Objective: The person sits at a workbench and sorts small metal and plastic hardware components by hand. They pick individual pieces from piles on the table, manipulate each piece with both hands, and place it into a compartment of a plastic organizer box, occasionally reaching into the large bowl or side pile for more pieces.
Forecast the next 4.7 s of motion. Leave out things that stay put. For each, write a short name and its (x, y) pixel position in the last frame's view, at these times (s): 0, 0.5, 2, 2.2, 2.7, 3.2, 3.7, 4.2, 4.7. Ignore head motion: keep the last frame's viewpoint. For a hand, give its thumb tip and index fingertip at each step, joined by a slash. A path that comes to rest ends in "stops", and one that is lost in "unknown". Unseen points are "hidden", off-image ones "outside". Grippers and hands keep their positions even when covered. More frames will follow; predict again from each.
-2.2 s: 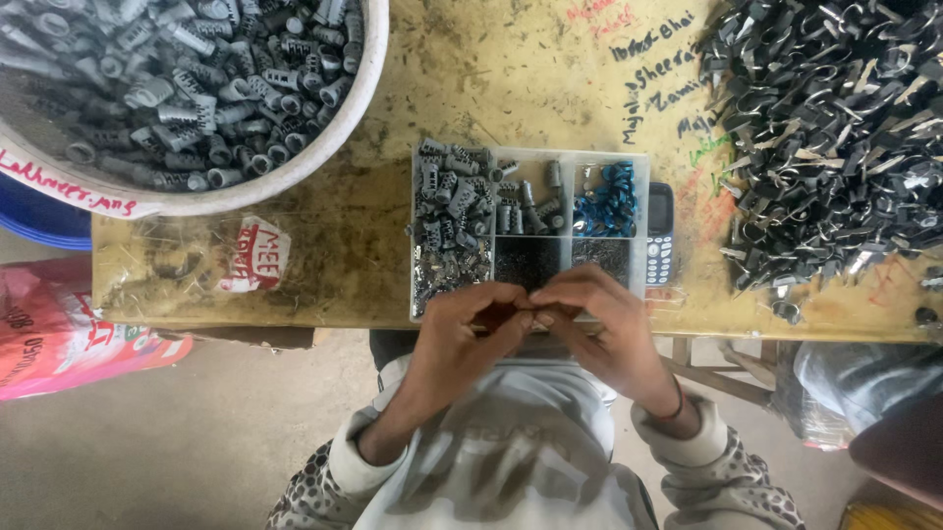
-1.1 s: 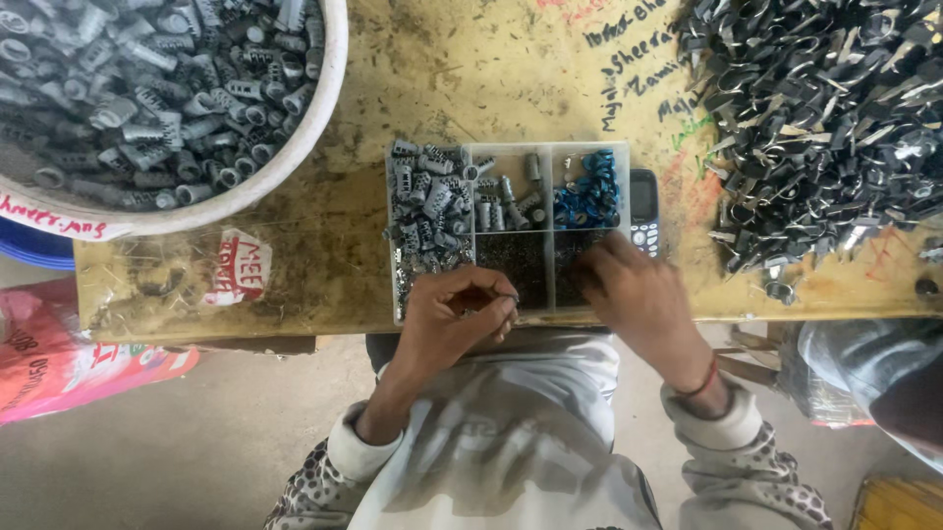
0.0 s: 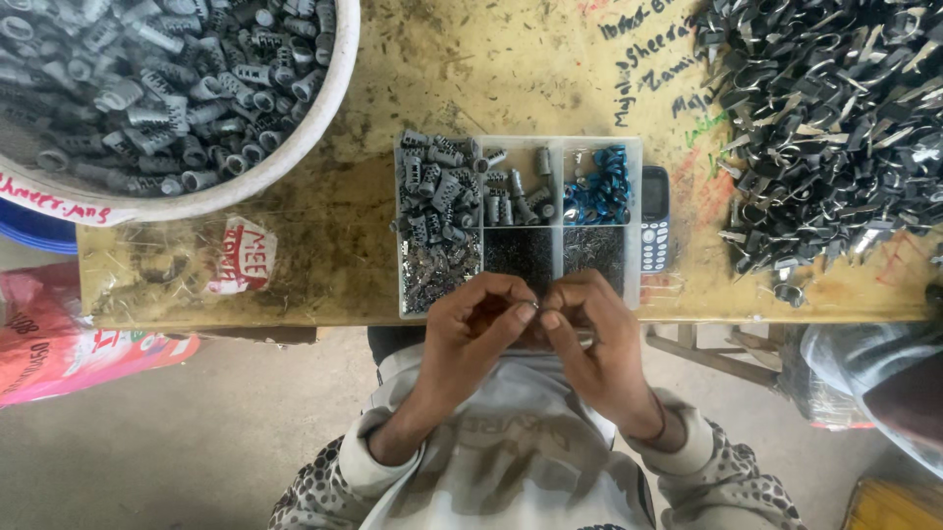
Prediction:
left hand: (524, 310)/(527, 297) (527, 325)/(530, 315) (519, 313)/(521, 312) (521, 302)/(516, 301) (515, 306)/(504, 311) (539, 322)/(521, 283) (519, 301)/(523, 286) stops
right hand: (550, 312)/(554, 306) (554, 320)/(542, 312) (546, 300)/(532, 271) (559, 294)/(528, 264) (573, 311)/(530, 287) (551, 310)/(540, 278) (604, 165)/(606, 154) (610, 172)/(614, 161) (639, 154)/(632, 153)

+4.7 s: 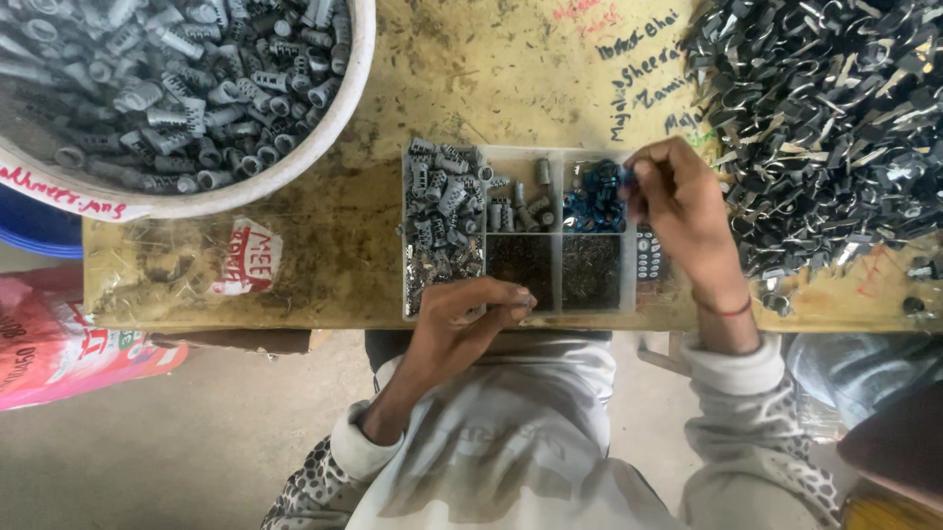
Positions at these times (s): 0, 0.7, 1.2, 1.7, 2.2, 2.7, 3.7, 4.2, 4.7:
gray plastic cylindrical housing: (528, 302) (538, 315) (531, 314) (525, 314) (525, 311) (524, 313) (531, 327) hidden hidden
blue LED cap: (629, 177) (549, 304) (544, 309) (538, 314) (539, 311) (537, 314) (543, 326) hidden hidden
bunch of black metal clips: hidden hidden hidden (754, 256) (826, 218) outside hidden hidden hidden
left hand: (517, 310)/(523, 298) (525, 330)/(531, 314) (535, 344)/(540, 306) (530, 321)/(535, 298) (535, 321)/(542, 299) (526, 319)/(537, 300) (528, 332)/(543, 308) (535, 343)/(538, 320) (502, 308)/(500, 270)
right hand: (634, 167)/(628, 166) (563, 312)/(552, 293) (537, 331)/(531, 302) (737, 244)/(744, 239) (845, 198)/(836, 204) outside (602, 344)/(595, 304) (577, 348)/(562, 298) (711, 248)/(740, 213)

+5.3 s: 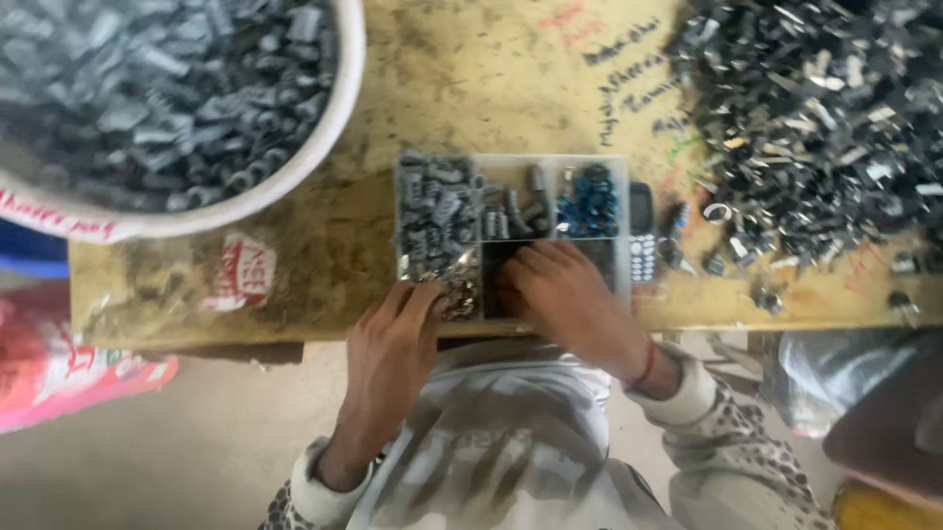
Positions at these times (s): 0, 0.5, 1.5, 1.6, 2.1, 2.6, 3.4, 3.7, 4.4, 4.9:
small metal contact with spring: hidden hidden hidden hidden (451, 299) (523, 309) stops
left hand: (437, 306)/(439, 289) (447, 310)/(437, 304) (428, 302)/(430, 289) (426, 300)/(425, 283) (443, 307)/(440, 297) (508, 318)/(516, 301) (519, 316)/(528, 296) (519, 319)/(521, 302) (513, 316)/(516, 306) (516, 314)/(524, 308)
right hand: (514, 303)/(504, 279) (526, 293)/(522, 282) (533, 274)/(534, 270) (532, 274)/(535, 271) (542, 282)/(531, 288) (540, 305)/(532, 308) (540, 307)/(524, 307) (537, 306)/(543, 288) (578, 294)/(579, 283) (542, 318)/(543, 318)

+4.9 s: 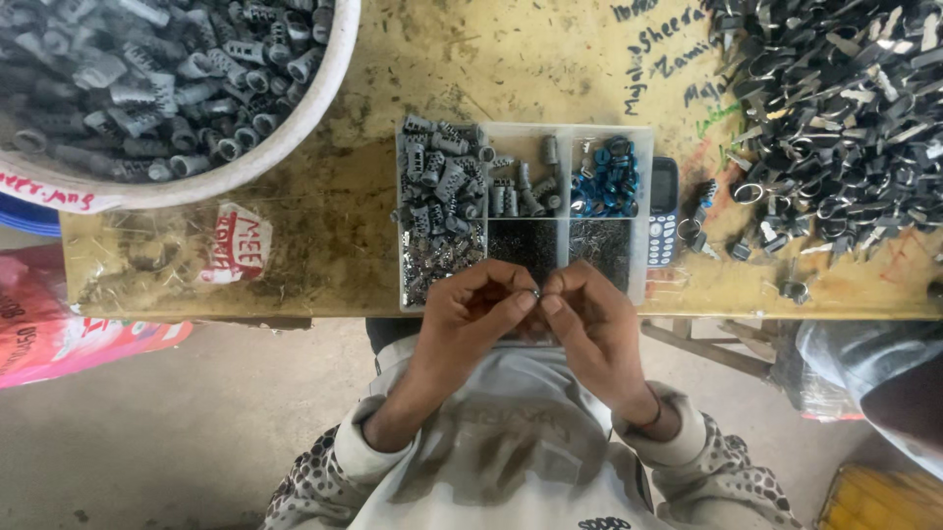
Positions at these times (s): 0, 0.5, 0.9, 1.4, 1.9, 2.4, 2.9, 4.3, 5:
small metal contact with spring: (536, 293) (523, 315) (529, 304) (522, 304) (521, 305) (527, 305) (529, 295) hidden hidden
gray plastic cylindrical housing: hidden hidden hidden hidden hidden hidden (542, 292) (530, 271) (548, 325)
left hand: (523, 298)/(532, 290) (517, 325)/(524, 314) (523, 314)/(527, 309) (514, 306)/(517, 303) (513, 307)/(518, 303) (514, 304)/(521, 299) (519, 297)/(518, 296) (510, 293)/(526, 277) (545, 351)/(552, 318)
right hand: (551, 300)/(552, 301) (535, 329)/(531, 306) (546, 299)/(546, 288) (608, 286)/(602, 282) (524, 159)/(526, 151) (516, 175)/(520, 161) (555, 293)/(542, 272) (616, 220)/(596, 185) (556, 331)/(554, 306)

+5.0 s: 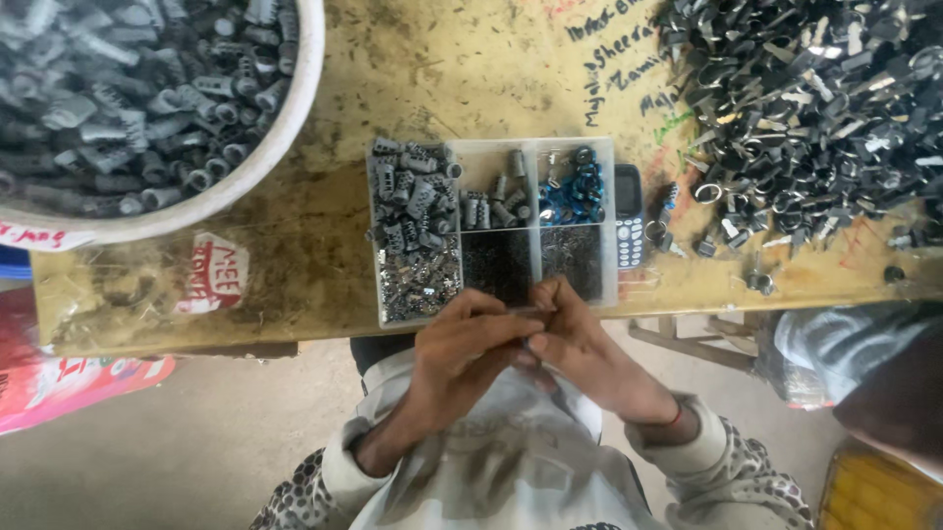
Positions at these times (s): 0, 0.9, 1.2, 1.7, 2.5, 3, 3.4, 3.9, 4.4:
small blue and black tool with ring: (665, 213) (550, 279) (519, 272) (615, 317) hidden hidden hidden hidden hidden
gray plastic cylindrical housing: (528, 333) (521, 314) (515, 313) hidden hidden hidden hidden hidden hidden
left hand: (527, 358)/(530, 325) (510, 330)/(512, 302) (513, 332)/(510, 308) (487, 358)/(495, 383) (428, 299)/(425, 287) (434, 297)/(430, 292) (434, 295)/(430, 290) (434, 296)/(423, 284) (483, 303)/(478, 294)
right hand: (536, 338)/(533, 313) (541, 309)/(566, 283) (516, 362)/(539, 289) (587, 288)/(583, 236) (499, 289)/(504, 272) (523, 277)/(524, 274) (533, 274)/(532, 274) (529, 276)/(530, 274) (522, 297)/(518, 296)

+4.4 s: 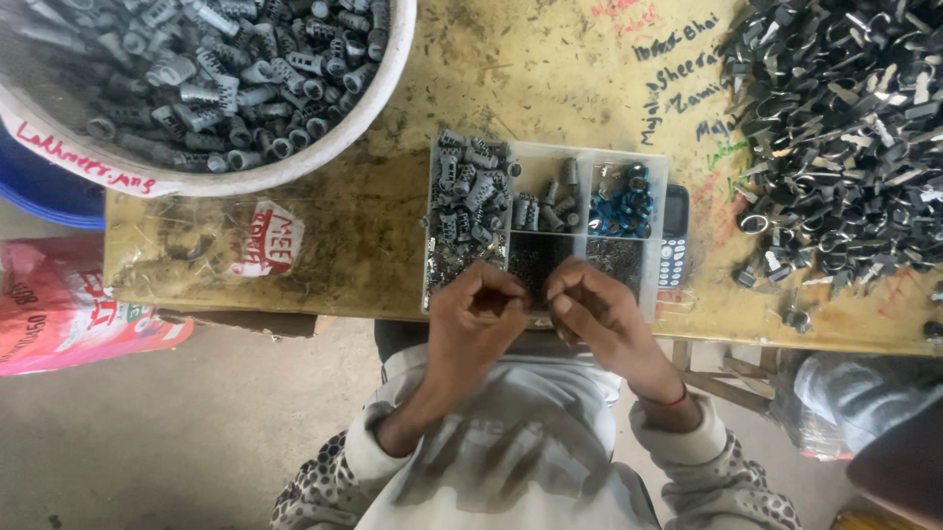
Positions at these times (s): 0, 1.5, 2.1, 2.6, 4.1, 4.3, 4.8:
small metal contact with spring: (523, 302) (537, 296) (536, 298) (542, 308) (532, 302) (535, 306) (551, 321)
left hand: (519, 303)/(515, 293) (524, 298)/(531, 284) (523, 298)/(529, 287) (530, 307)/(537, 294) (530, 304)/(534, 298) (528, 308)/(534, 299) (541, 319)/(547, 310)
right hand: (559, 301)/(554, 300) (551, 295)/(548, 289) (555, 289)/(548, 288) (552, 313)/(546, 300) (610, 290)/(615, 279) (614, 291)/(618, 284) (567, 338)/(568, 324)

